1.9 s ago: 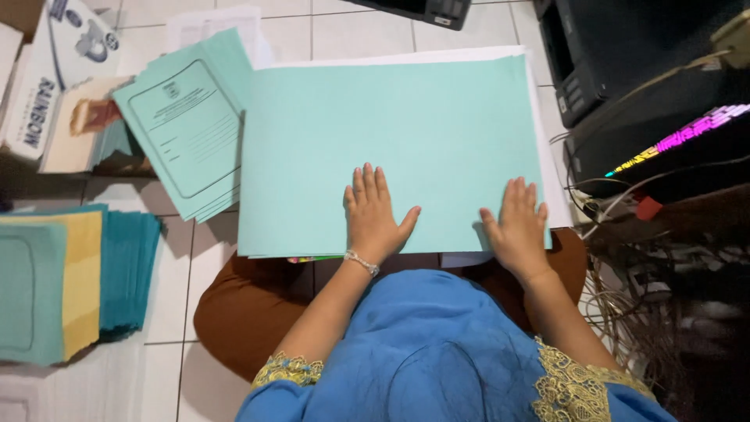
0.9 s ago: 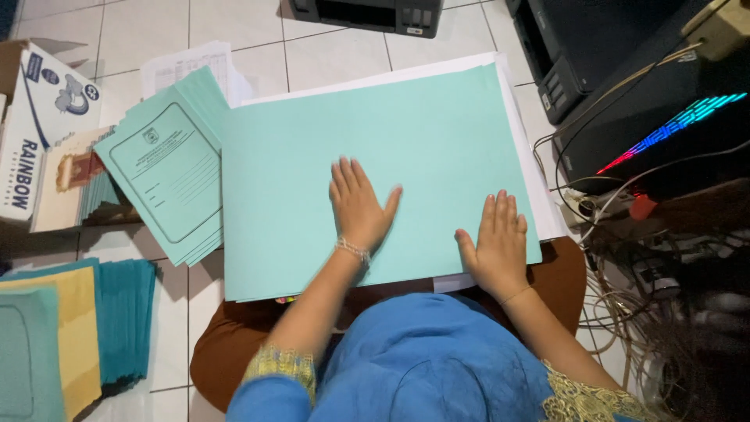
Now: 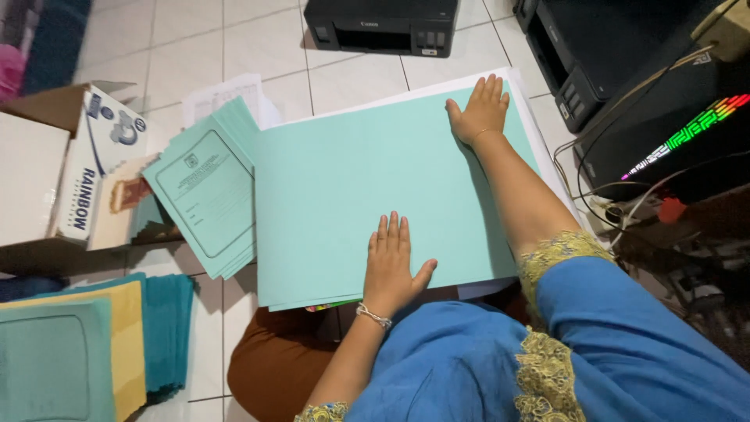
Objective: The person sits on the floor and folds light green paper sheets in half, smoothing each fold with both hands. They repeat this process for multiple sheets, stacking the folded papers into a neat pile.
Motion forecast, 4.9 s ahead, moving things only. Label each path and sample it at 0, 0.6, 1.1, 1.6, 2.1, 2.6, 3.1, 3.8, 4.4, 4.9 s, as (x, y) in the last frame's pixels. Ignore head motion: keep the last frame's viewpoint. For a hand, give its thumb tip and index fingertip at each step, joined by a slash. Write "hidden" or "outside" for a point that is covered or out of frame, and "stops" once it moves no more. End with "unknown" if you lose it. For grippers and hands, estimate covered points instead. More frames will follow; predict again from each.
light green printed paper sheet: (393, 197) (398, 198) (399, 195) (389, 198) (382, 204) (380, 199) (392, 190) (380, 212) stops
left hand: (434, 261)/(404, 219) (418, 147)/(382, 125) (437, 253)/(405, 216) (439, 261)/(408, 220) (441, 262)/(408, 221) (439, 263)/(408, 222) (436, 226)/(396, 198) (424, 246)/(383, 216) (420, 242)/(378, 214) (411, 141)/(380, 121)
right hand: (450, 101)/(484, 77) (488, 263)/(513, 228) (463, 205)/(496, 177) (464, 109)/(489, 77) (520, 186)/(494, 173) (433, 93)/(459, 76) (472, 255)/(505, 217) (462, 257)/(493, 218) (449, 199)/(483, 169) (459, 253)/(491, 214)

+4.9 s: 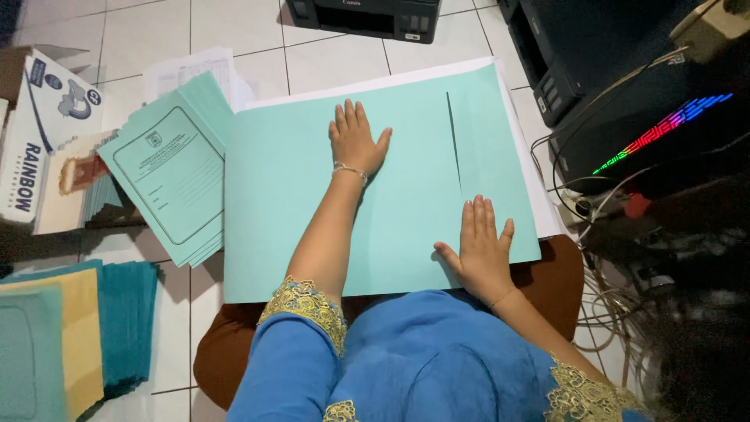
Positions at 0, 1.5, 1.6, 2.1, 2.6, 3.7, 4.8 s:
light green printed paper sheet: (356, 197) (401, 191) (399, 190) (395, 186) (394, 183) (404, 182) (401, 183)
left hand: (390, 129)/(358, 107) (415, 207)/(389, 173) (401, 210)/(365, 178) (402, 223)/(362, 189) (400, 215)/(358, 184) (405, 254)/(376, 219) (389, 243)/(366, 212)
right hand: (436, 243)/(467, 205) (537, 164)/(483, 153) (530, 163)/(483, 154) (397, 162)/(426, 135) (418, 190)/(437, 159) (400, 117)/(419, 93) (423, 199)/(439, 168)

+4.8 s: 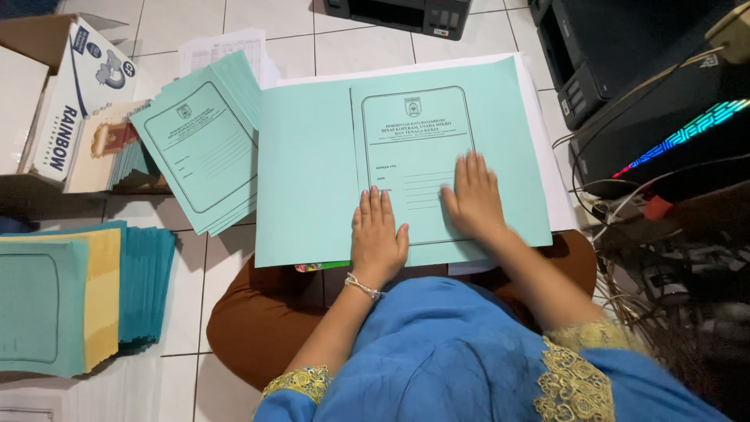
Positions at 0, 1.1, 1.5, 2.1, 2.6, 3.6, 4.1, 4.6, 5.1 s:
light green printed paper sheet: (422, 170) (424, 172) (428, 168) (428, 171) (428, 170) (428, 169) (427, 172) (379, 164) (200, 153)
left hand: (405, 226)/(386, 194) (404, 147)/(382, 123) (426, 231)/(422, 196) (405, 225)/(380, 194) (414, 211)/(379, 183) (414, 225)/(403, 192) (357, 254)/(347, 253) (336, 254)/(331, 252) (177, 224)/(178, 223)
right hand: (442, 187)/(460, 159) (450, 207)/(466, 179) (426, 223)/(427, 196) (440, 102)/(463, 79) (450, 229)/(466, 195) (448, 227)/(451, 197) (521, 242)/(524, 230) (467, 230)/(468, 209) (254, 152)/(251, 150)

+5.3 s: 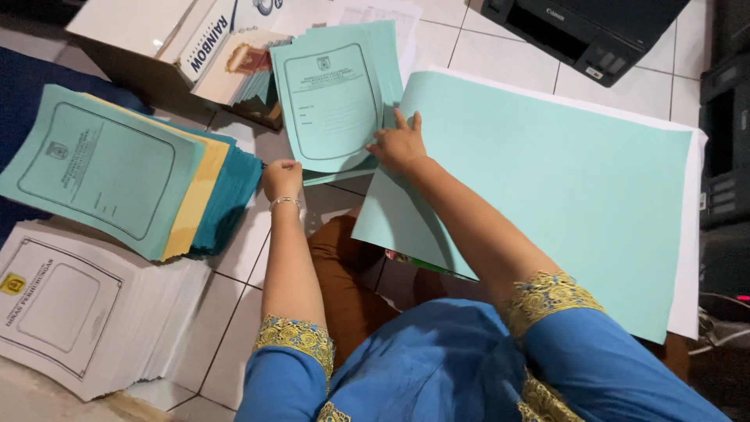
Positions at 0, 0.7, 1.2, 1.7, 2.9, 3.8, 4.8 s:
light green printed paper sheet: (539, 193) (532, 195) (521, 197) (528, 195) (515, 198) (522, 193) (508, 189)
left hand: (300, 168)/(298, 168) (545, 261)/(526, 208) (540, 264)/(515, 210) (545, 258)/(517, 208) (528, 265)/(521, 220) (562, 200)/(545, 162) (538, 249)/(519, 204)
right hand: (369, 147)/(376, 141) (634, 277)/(649, 256) (618, 173)/(660, 161) (618, 246)/(666, 237) (635, 140)/(680, 130) (608, 281)/(691, 265) (615, 199)/(653, 190)

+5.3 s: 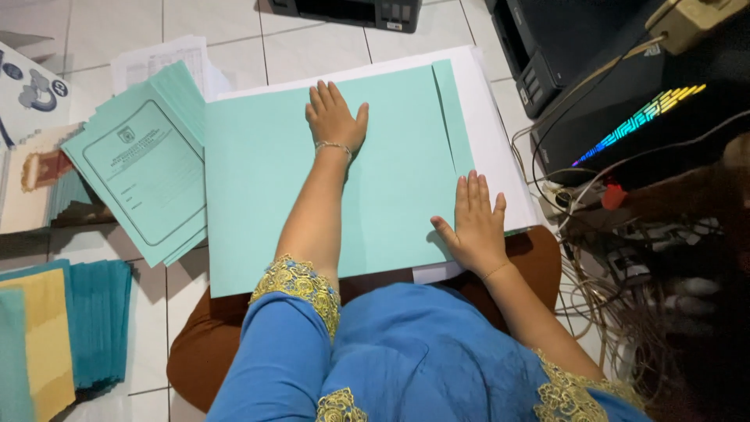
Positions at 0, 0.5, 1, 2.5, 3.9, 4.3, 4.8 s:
light green printed paper sheet: (340, 179) (343, 179) (342, 178) (341, 176) (368, 170) stops
left hand: (366, 105)/(331, 87) (399, 248)/(374, 208) (398, 244)/(371, 206) (395, 249)/(370, 207) (380, 218)/(344, 188) (378, 227)/(341, 193) (376, 225)/(338, 193)
right hand: (431, 216)/(462, 181) (417, 182)/(454, 153) (419, 142)/(450, 117) (421, 187)/(448, 155) (479, 237)/(478, 182) (394, 242)/(426, 197) (371, 120)/(396, 93)

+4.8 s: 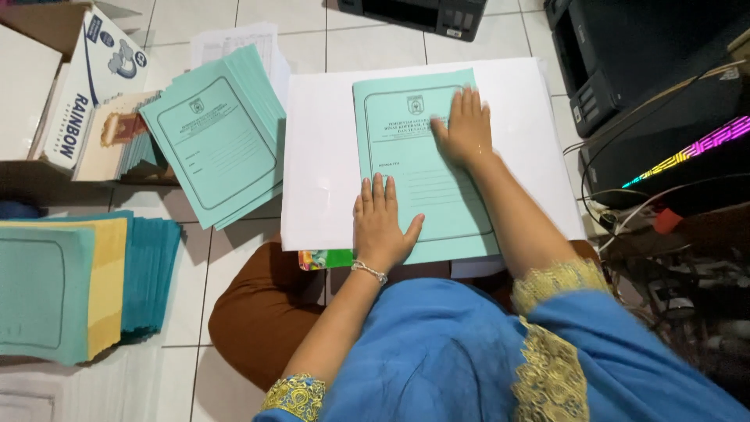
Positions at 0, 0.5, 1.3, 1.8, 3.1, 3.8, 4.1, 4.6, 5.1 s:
light green printed paper sheet: (422, 166) (424, 164) (426, 164) (425, 168) (403, 181) (407, 181) (408, 179) stops
left hand: (423, 216)/(390, 182) (408, 97)/(373, 78) (400, 231)/(386, 199) (400, 231)/(383, 199) (436, 246)/(429, 208) (434, 239)/(420, 201) (418, 160)/(387, 135) (384, 234)/(363, 205) (390, 232)/(368, 202)
right hand: (430, 116)/(457, 94) (452, 212)/(470, 183) (470, 216)/(490, 189) (440, 96)/(454, 77) (423, 265)/(432, 219) (423, 173)/(448, 143) (431, 234)/(454, 196) (434, 229)/(456, 195) (424, 226)/(452, 190)

